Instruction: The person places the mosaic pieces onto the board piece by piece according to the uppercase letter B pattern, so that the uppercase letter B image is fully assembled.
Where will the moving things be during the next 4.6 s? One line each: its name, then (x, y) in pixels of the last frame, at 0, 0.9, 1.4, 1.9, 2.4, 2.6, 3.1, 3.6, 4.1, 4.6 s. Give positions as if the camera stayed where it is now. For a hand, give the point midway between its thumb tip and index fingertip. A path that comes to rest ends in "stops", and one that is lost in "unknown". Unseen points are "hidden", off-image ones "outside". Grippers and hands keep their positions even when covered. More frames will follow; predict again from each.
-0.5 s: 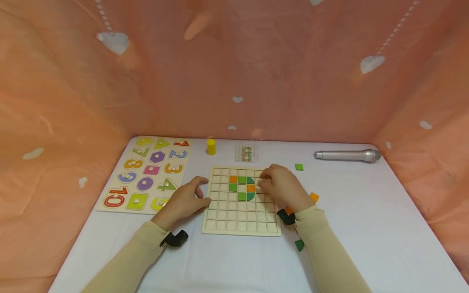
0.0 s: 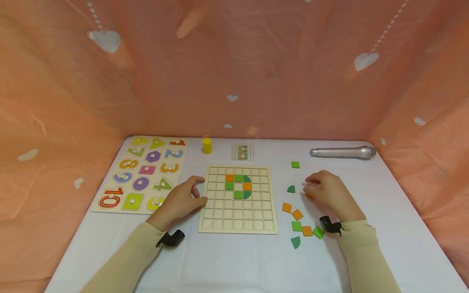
orange square tile: (309, 194) (309, 193) (286, 191) (237, 191) (227, 194) stops
right hand: (302, 186) (306, 196) (284, 193) (235, 194) (227, 196) (228, 196) (228, 196) (228, 196) (270, 195) (310, 224)

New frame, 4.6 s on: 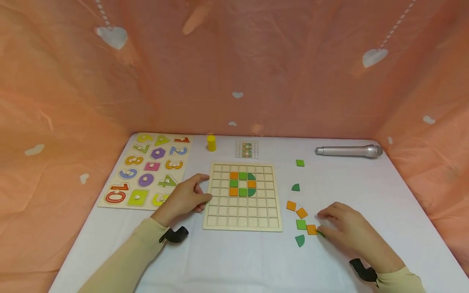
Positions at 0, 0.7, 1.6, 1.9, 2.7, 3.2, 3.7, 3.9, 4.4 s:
light green square tile: (321, 233) (322, 231) (268, 196) (244, 196) (234, 200) stops
right hand: (314, 223) (321, 234) (269, 200) (244, 199) (234, 202) (233, 202) (234, 201) (236, 199) (252, 190)

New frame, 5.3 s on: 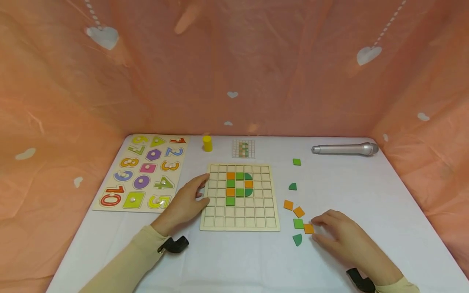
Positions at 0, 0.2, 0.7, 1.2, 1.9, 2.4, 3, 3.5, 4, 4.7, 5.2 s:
orange square tile: (309, 229) (309, 229) (309, 226) (268, 205) (240, 201) stops
right hand: (308, 230) (307, 232) (307, 229) (269, 206) (240, 202) (240, 202) (244, 198) (285, 180) (294, 184) (286, 187) (281, 189)

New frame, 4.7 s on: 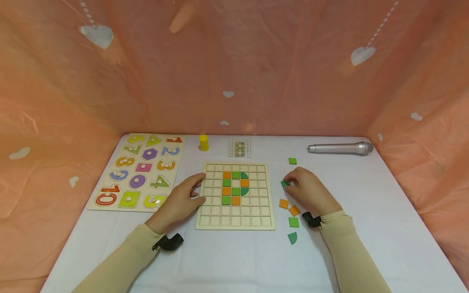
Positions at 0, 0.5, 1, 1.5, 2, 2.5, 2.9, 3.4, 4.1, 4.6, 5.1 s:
dark green quarter-circle tile: (284, 184) (280, 185) (253, 192) (246, 198) stops
orange square tile: (294, 211) (294, 211) (294, 211) (294, 211) (294, 211) (294, 211) (294, 211) (294, 211) (294, 211) (293, 205) (244, 200)
right hand: (282, 186) (277, 188) (250, 196) (242, 202) (242, 203) (242, 203) (242, 202) (270, 192) (293, 211) (290, 207) (244, 203)

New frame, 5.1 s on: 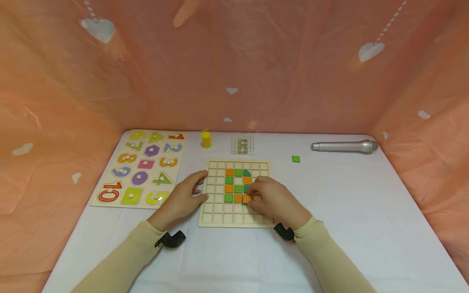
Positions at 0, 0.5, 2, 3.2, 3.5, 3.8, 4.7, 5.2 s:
orange square tile: (246, 199) (228, 206) stops
light green square tile: (296, 159) (296, 159) (296, 159) (296, 160) (292, 165) (269, 179) (228, 217) (227, 218)
right hand: (247, 201) (228, 208) (232, 204) (296, 161) (293, 167) (271, 181) (230, 218) (229, 219)

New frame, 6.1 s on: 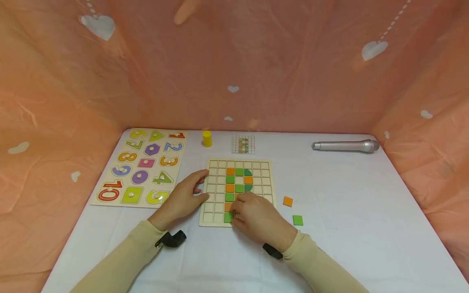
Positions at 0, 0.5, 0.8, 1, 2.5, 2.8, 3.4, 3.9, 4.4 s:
orange square tile: (288, 201) (288, 201) (287, 201) (287, 201) (238, 218) stops
right hand: (232, 216) (268, 202) (286, 204) (287, 204) (239, 218) (239, 219) (240, 218) (241, 218) (278, 215)

